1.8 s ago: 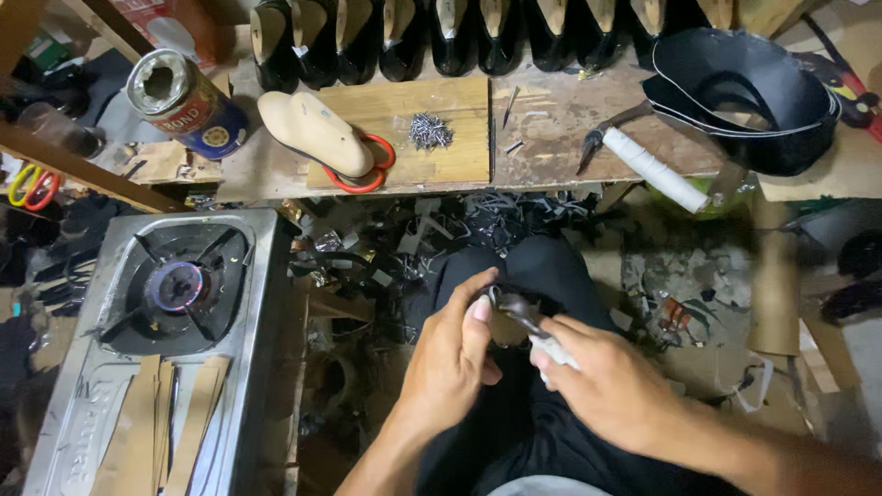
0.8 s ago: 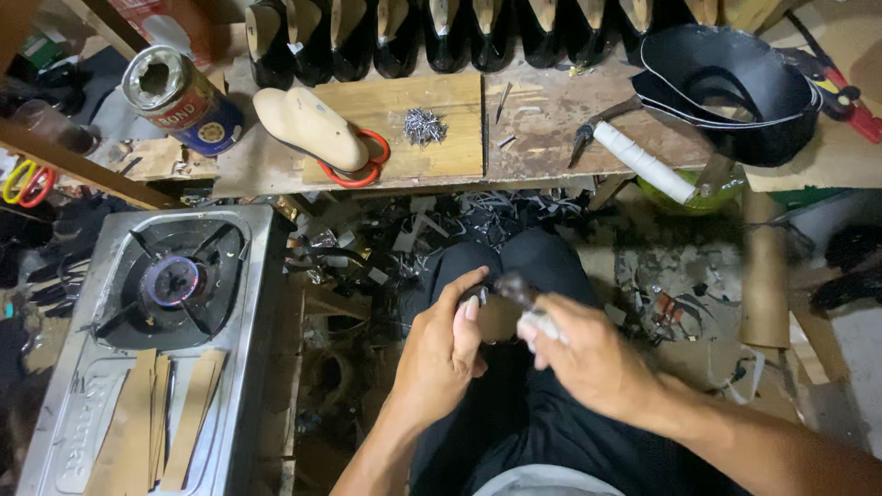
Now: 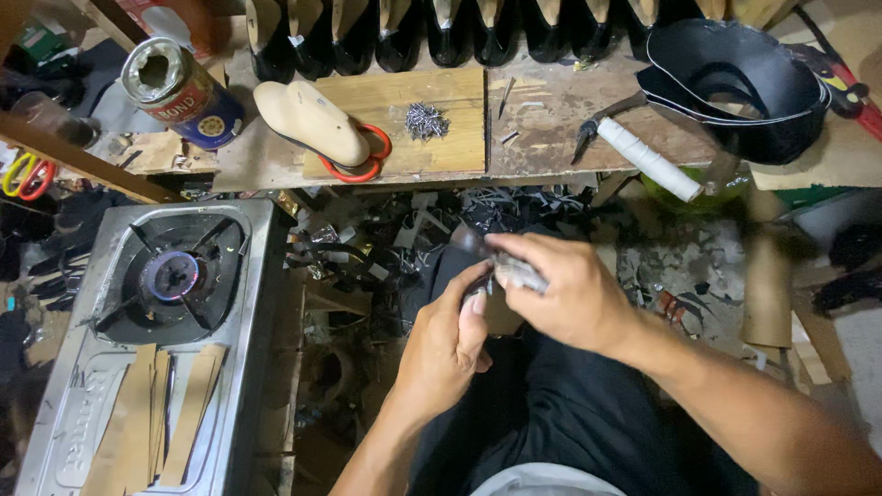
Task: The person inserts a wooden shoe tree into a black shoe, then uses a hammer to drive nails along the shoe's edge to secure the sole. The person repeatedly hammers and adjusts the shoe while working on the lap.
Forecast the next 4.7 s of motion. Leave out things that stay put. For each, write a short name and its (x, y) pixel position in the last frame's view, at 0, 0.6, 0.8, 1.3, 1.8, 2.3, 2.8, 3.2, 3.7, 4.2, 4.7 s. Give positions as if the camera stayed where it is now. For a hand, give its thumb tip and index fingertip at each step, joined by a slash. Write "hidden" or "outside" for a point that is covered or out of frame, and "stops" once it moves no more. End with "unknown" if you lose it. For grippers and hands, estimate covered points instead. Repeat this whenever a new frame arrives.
black shoe on wooden last: (496, 311) (504, 324) (508, 323) (491, 301) (496, 310) (496, 321) (492, 323) (488, 320) (491, 324) (491, 330) (491, 331)
pincers with white-wrapped handles: (507, 266) (548, 325) (549, 311) (530, 295) (533, 306) (538, 325) (533, 330) (521, 340) (517, 355) (519, 382) (519, 396)
left hand: (481, 298)/(488, 280) (494, 318)/(495, 275) (497, 319)/(496, 275) (468, 294)/(476, 256) (476, 290)/(480, 261) (479, 304)/(482, 272) (474, 306)/(473, 276) (470, 312)/(468, 282) (470, 325)/(468, 294) (478, 347)/(473, 320) (481, 364)/(475, 337)
right hand: (507, 283)/(499, 244) (566, 345)/(551, 350) (575, 332)/(532, 299) (553, 305)/(510, 258) (570, 321)/(522, 270) (571, 344)/(523, 284) (546, 351)/(516, 294) (522, 356)/(504, 297) (518, 373)/(508, 314) (520, 398)/(511, 337) (518, 413)/(511, 351)

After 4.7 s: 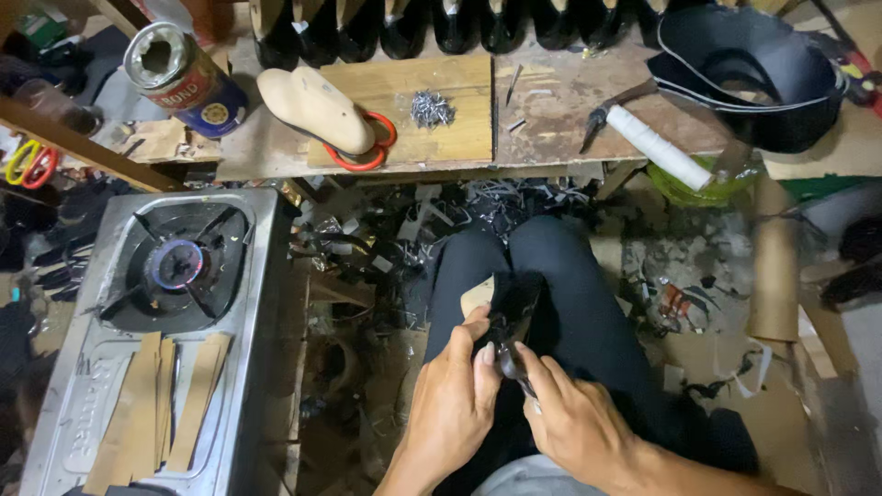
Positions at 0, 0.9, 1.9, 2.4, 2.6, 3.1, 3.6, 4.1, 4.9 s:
black shoe on wooden last: (499, 320) (499, 319) (495, 316) (484, 314) (477, 308) (514, 329) (519, 318) stops
pincers with white-wrapped handles: (526, 386) (525, 393) (530, 383) (592, 377) (507, 374) (549, 404) stops
hammer with white-wrapped handle: (646, 141) (646, 141) (646, 141) (646, 141) (646, 141) (638, 127) (730, 255) (583, 312) (721, 263)
left hand: (489, 353)/(483, 326) (489, 368)/(482, 336) (472, 331)/(464, 321) (435, 316)/(447, 311) (430, 311)/(443, 308) (514, 256)/(511, 253) (531, 245)/(531, 245) (529, 241)/(530, 246) (499, 212)/(529, 242)
right hand: (526, 402)/(519, 340) (527, 407)/(519, 355) (531, 392)/(532, 381) (517, 351)/(514, 343) (492, 377)/(503, 374) (625, 145)/(646, 107) (719, 221)/(695, 205) (595, 325)/(590, 324) (632, 264)/(626, 242)

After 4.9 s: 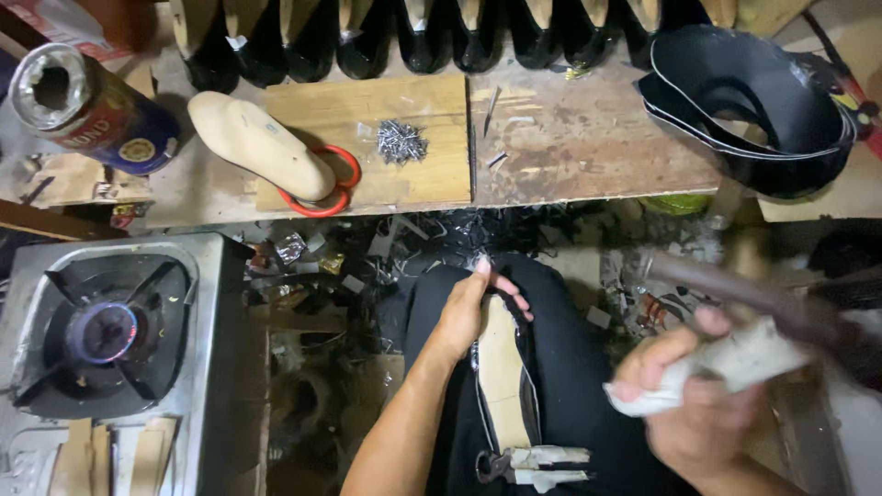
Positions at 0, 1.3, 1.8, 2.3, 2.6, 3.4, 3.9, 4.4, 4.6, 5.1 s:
black shoe on wooden last: (504, 375) (504, 381) (506, 379) (506, 386) (505, 409) (503, 427) (487, 403) (481, 371) (517, 376) (528, 379)
hammer with white-wrapped handle: (730, 358) (553, 311) (640, 349) (558, 336) (711, 334) (621, 188) (619, 170) stops
left hand: (480, 263)/(513, 294) (477, 257)/(516, 270) (480, 259)/(516, 269) (481, 256)/(516, 263) (458, 307)/(508, 320) (448, 330)/(488, 318) (434, 335)/(478, 337) (418, 293)/(455, 291) (417, 277)/(461, 263) (429, 294)/(491, 262)
right hand: (637, 363)/(626, 327) (551, 327)/(560, 295) (593, 356)/(595, 326) (568, 357)/(573, 330) (680, 376)/(653, 325) (618, 221)/(641, 171) (556, 419)/(552, 397) (579, 469)/(572, 419) (564, 448)/(566, 391) (549, 443)/(576, 396)

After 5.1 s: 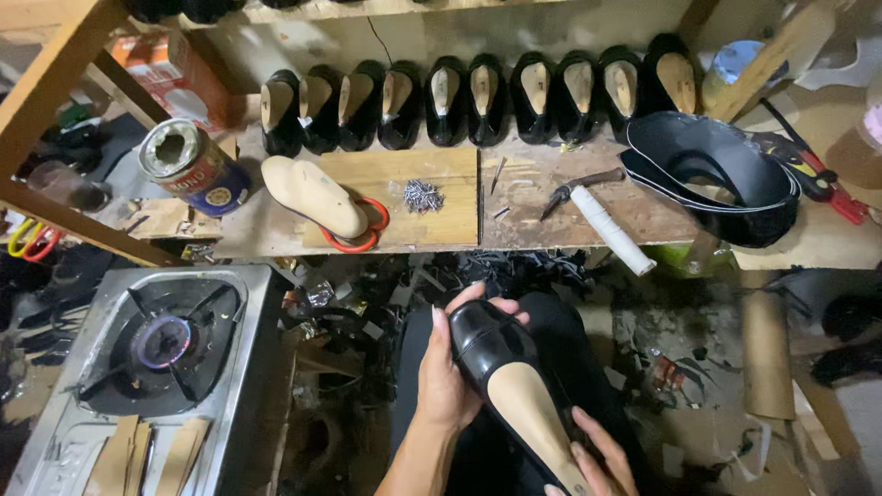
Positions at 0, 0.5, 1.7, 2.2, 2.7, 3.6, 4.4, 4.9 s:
black shoe on wooden last: (518, 397) (507, 413) (541, 475) (543, 473) (536, 469) (537, 475) (511, 462) (518, 464)
left hand: (433, 309)/(485, 288) (439, 321)/(483, 317) (555, 487)/(531, 371) (557, 470)/(530, 362) (549, 470)/(516, 368) (537, 490)/(525, 386) (517, 446)/(485, 361) (504, 437)/(492, 350)
right hand: (542, 472)/(566, 424) (574, 495)/(563, 455) (574, 437)/(553, 403) (584, 433)/(557, 398) (559, 429)/(543, 394) (540, 480)/(514, 414) (545, 470)/(538, 416) outside

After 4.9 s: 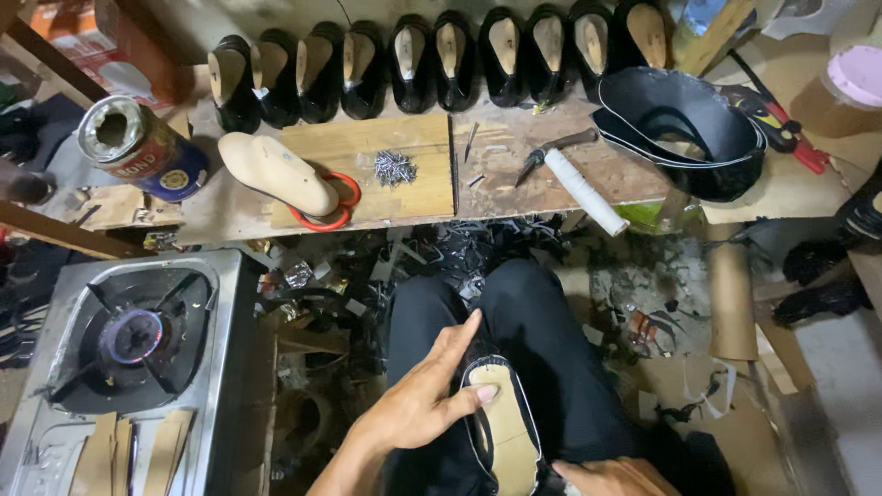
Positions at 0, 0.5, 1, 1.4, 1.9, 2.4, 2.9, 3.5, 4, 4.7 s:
black shoe on wooden last: (502, 419) (500, 403) (531, 415) (512, 412) (503, 390) (493, 388) (537, 414) (567, 442) (521, 413) (512, 414)
pincers with white-wrapped handles: (568, 485) (589, 412) (589, 425) (546, 404) (439, 173) (470, 278) (635, 424) (692, 456) (574, 399) (538, 390)
left hand: (487, 395)/(472, 313) (501, 370)/(470, 308) (538, 402)/(511, 317) (510, 379)/(480, 308) (478, 347)/(465, 303) (489, 364)/(458, 307) (555, 415)/(521, 336) (587, 448)/(561, 366) (524, 380)/(499, 319) (503, 367)/(483, 313)
right hand: (571, 482)/(553, 456) (601, 440)/(589, 404) (600, 436)/(576, 426) (535, 394)/(543, 397) (454, 187)/(449, 178) (504, 292)/(506, 298) (627, 436)/(618, 446) (667, 447)/(692, 466) (549, 391)/(556, 394) (517, 379)/(525, 382)

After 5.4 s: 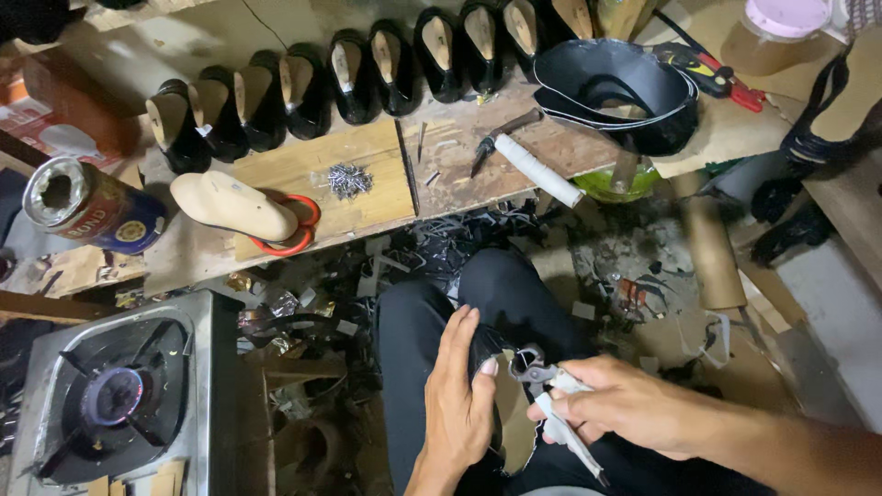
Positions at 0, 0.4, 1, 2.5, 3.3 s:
black shoe on wooden last: (509, 402) (511, 405) (487, 402) (519, 402) (520, 393)
pincers with white-wrapped handles: (555, 394) (579, 386) (525, 388) (565, 393) (569, 379)
left hand: (484, 365)/(471, 313) (491, 380)/(479, 329) (470, 369)/(447, 330) (521, 385)/(487, 323) (511, 372)/(493, 312)
right hand: (556, 402)/(534, 403) (571, 392)/(569, 407) (519, 403)/(503, 396) (571, 411)/(547, 405) (570, 387)/(556, 375)

